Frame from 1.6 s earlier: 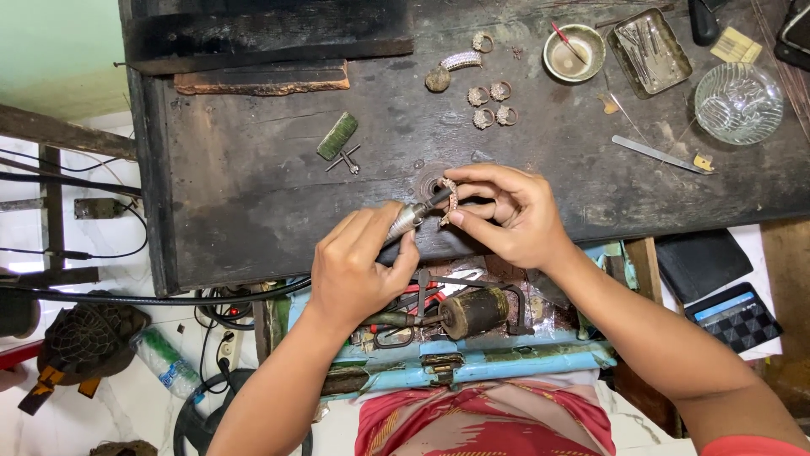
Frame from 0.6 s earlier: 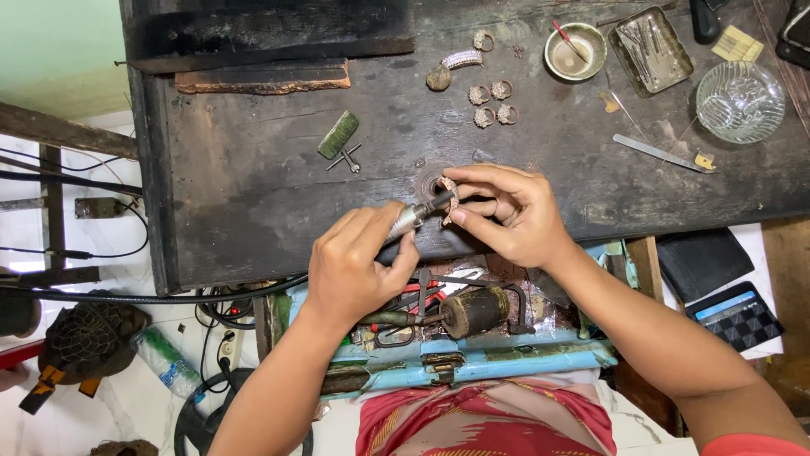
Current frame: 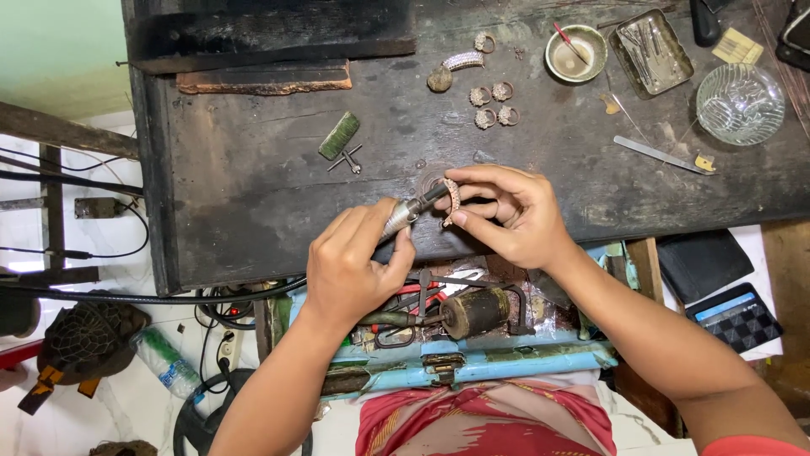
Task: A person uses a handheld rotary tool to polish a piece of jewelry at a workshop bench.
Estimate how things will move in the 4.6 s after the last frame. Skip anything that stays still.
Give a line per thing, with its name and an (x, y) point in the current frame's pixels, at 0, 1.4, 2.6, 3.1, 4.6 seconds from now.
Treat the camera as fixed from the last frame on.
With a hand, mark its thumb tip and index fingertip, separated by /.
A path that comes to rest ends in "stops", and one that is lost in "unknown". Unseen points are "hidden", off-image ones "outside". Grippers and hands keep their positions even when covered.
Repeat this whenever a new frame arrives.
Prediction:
curved jeweled bracelet segment: (454, 200) (455, 198) (457, 199) (456, 200) (486, 188)
right hand: (451, 217)/(447, 176) (453, 216)/(449, 175) (453, 215)/(449, 175) (455, 213)/(449, 175) (465, 185)/(474, 179)

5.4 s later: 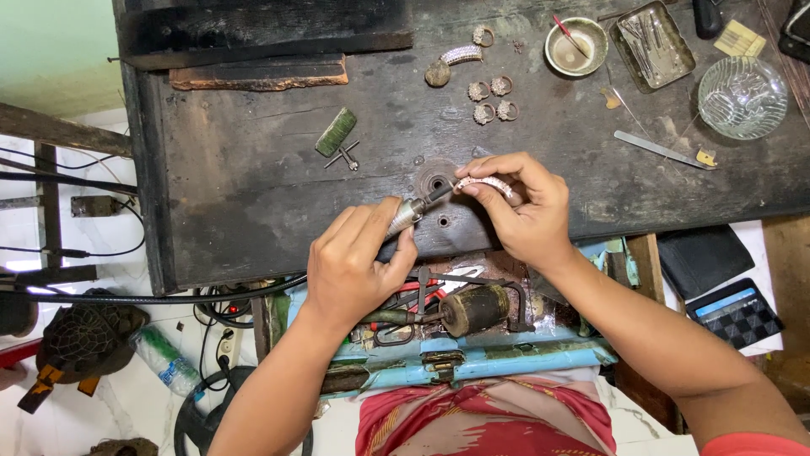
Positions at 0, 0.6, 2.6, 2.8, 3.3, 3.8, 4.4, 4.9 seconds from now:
left hand: (405, 225)/(402, 204) (409, 227)/(404, 204) (419, 236)/(400, 222) stops

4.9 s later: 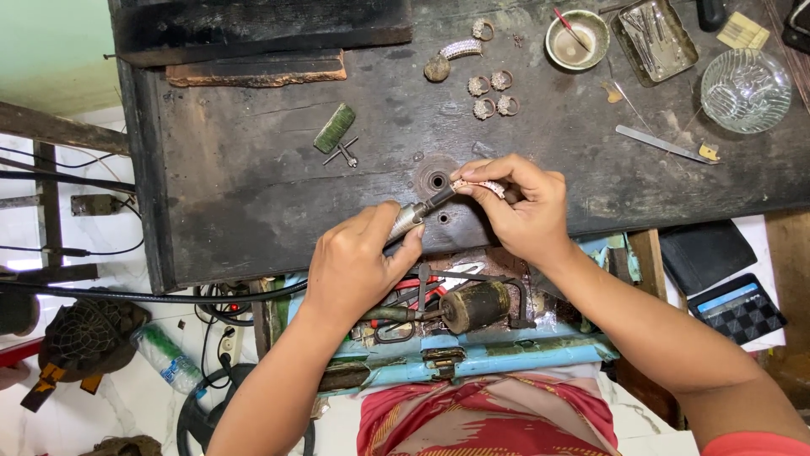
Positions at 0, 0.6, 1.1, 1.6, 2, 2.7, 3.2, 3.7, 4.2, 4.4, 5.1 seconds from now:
curved jeweled bracelet segment: (485, 184) (484, 184) (480, 167) (471, 176) (470, 179) stops
left hand: (418, 231)/(400, 219) (418, 232)/(399, 221) (413, 233)/(396, 221) (418, 238)/(400, 227) (422, 240)/(402, 230) stops
right hand: (456, 178)/(464, 182) (455, 178)/(462, 180) (465, 175)/(463, 150) (469, 175)/(460, 163) (465, 178)/(454, 169) (465, 184)/(456, 176) stops

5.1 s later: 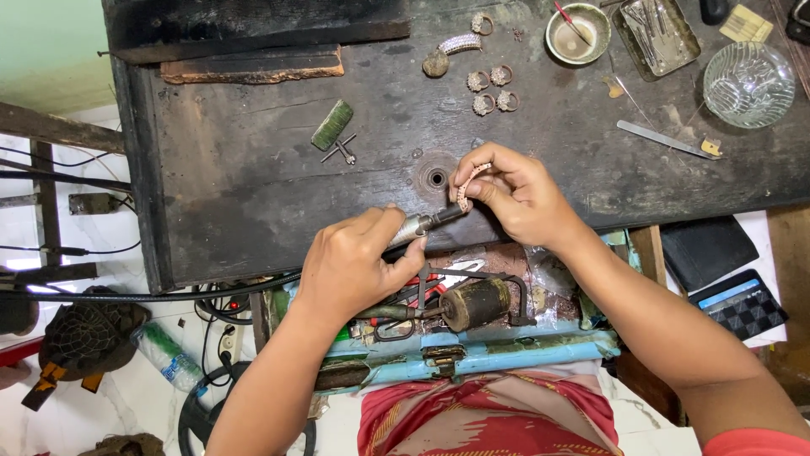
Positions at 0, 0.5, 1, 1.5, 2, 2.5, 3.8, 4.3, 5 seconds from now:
silver rotary tool handpiece: (413, 227) (401, 219) (403, 222) (404, 223) (406, 225) (406, 223) (396, 214) (401, 222) (406, 227)
curved jeweled bracelet segment: (467, 180) (462, 174) (451, 175) (441, 182) (439, 184) (438, 185) (441, 182) (440, 183) (434, 198)
left hand: (419, 240)/(400, 232) (411, 233)/(392, 224) (413, 235)/(394, 226) (414, 238)/(394, 229) (417, 239)/(396, 230) (415, 238)/(395, 229) (404, 230)/(387, 223) (412, 235)/(391, 228) (416, 241)/(394, 233)
right hand: (463, 181)/(453, 176) (466, 184)/(462, 158) (459, 200)/(453, 143) (457, 203)/(444, 150) (457, 205)/(441, 158) (456, 204)/(439, 159) (456, 205)/(445, 148) (459, 206)/(447, 151) (455, 211)/(435, 197)

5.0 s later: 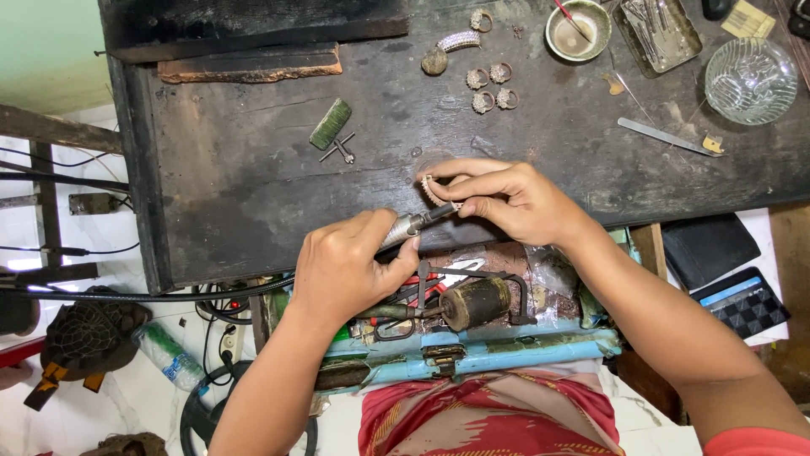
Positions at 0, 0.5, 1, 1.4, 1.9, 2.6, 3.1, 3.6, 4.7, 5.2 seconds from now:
silver rotary tool handpiece: (405, 227) (407, 228) (406, 227) (392, 213) (407, 227) (403, 222) (408, 223) (408, 225) (391, 209) (392, 210)
left hand: (415, 241)/(393, 233) (417, 242)/(394, 234) (415, 241)/(394, 234) (400, 227)/(383, 223) (415, 237)/(393, 227) (415, 233)/(393, 226) (415, 234)/(394, 224) (417, 234)/(395, 227) (401, 219)/(382, 213) (402, 224)/(382, 221)
right hand: (454, 211)/(435, 197) (454, 208)/(437, 203) (457, 207)/(438, 204) (458, 208)/(436, 181) (459, 209)/(438, 157) (458, 206)/(441, 156) (459, 206)/(444, 153) (459, 206)/(446, 153) (454, 213)/(437, 162) (455, 222)/(444, 164)

